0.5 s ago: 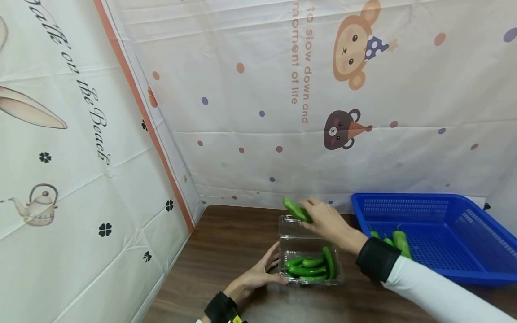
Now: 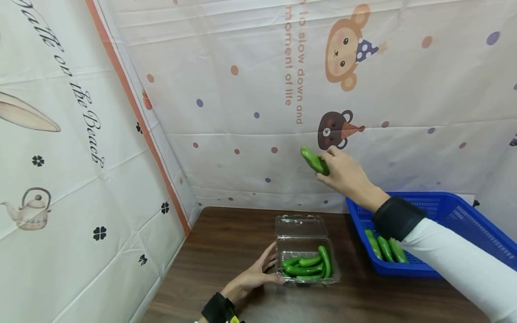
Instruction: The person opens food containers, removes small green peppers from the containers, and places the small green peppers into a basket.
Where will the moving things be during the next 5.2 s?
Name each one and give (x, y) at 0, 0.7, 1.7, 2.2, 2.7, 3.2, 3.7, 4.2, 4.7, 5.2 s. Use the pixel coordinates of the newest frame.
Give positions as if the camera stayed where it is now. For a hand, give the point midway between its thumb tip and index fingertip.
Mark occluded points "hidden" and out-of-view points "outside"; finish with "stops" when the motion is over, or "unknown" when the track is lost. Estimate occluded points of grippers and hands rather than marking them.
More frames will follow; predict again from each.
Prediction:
bunch of green peppers: (315, 161) (388, 142) (394, 174) (401, 189) (389, 217) (380, 237) (383, 241) (388, 242) stops
right hand: (322, 167) (391, 140) (400, 170) (406, 186) (389, 217) (377, 228) (378, 230) (380, 221) (357, 196) (317, 220)

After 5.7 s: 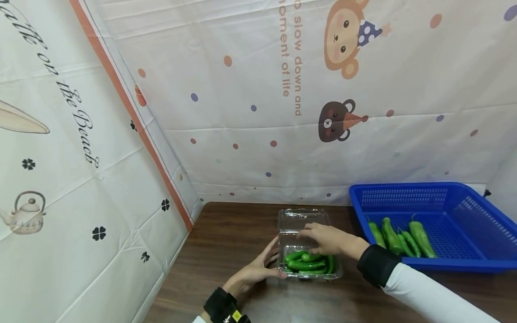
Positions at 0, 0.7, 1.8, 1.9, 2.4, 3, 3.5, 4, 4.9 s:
pair of small green peppers: (307, 261) (303, 261) (306, 259) (307, 258) (303, 248) (295, 263) (295, 246) (306, 197) (380, 166)
right hand: (306, 249) (301, 259) (302, 259) (303, 258) (298, 248) (294, 270) (296, 254) (309, 203) (384, 166)

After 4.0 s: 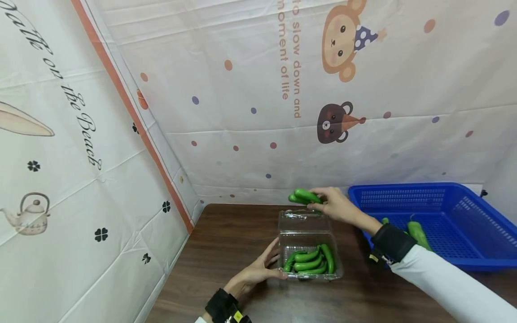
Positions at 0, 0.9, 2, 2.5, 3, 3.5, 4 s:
pair of small green peppers: (305, 197) (378, 166) hidden hidden (381, 229) (381, 235) (381, 237)
right hand: (308, 204) (382, 167) unknown

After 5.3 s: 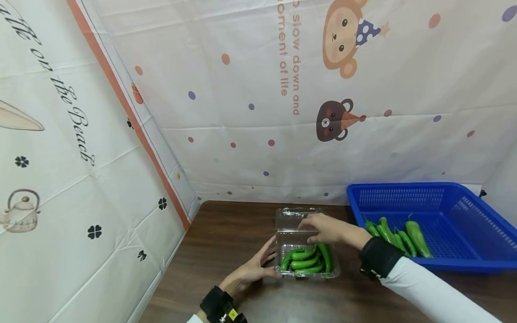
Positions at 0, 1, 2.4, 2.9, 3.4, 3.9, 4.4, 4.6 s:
bunch of small green peppers: (306, 261) (302, 260) (320, 182) (358, 171) (392, 182) (382, 212) (378, 232) (382, 232)
right hand: (305, 239) (303, 263) (323, 185) (360, 173) (394, 180) (388, 213) (381, 232) (380, 233)

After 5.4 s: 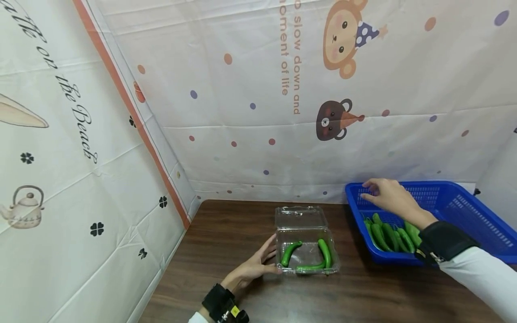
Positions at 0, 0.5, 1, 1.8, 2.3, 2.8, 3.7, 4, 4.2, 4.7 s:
curved small green pepper: (288, 252) (288, 252) (288, 252) (292, 256) (295, 237) (294, 202) (395, 169) (398, 184) (387, 200) (380, 221)
right hand: (365, 195) (314, 206) (290, 243) (292, 263) (296, 243) (296, 204) (397, 170) (401, 185) (393, 203) (385, 222)

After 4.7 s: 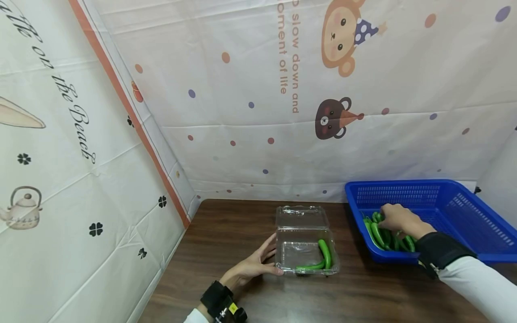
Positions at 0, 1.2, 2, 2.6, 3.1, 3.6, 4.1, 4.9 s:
slender small green pepper: (311, 267) (311, 267) (303, 267) (303, 263) (300, 235) (309, 185) (339, 175) (382, 183)
right hand: (385, 221) (304, 232) (299, 268) (300, 269) (297, 239) (305, 187) (337, 175) (384, 183)

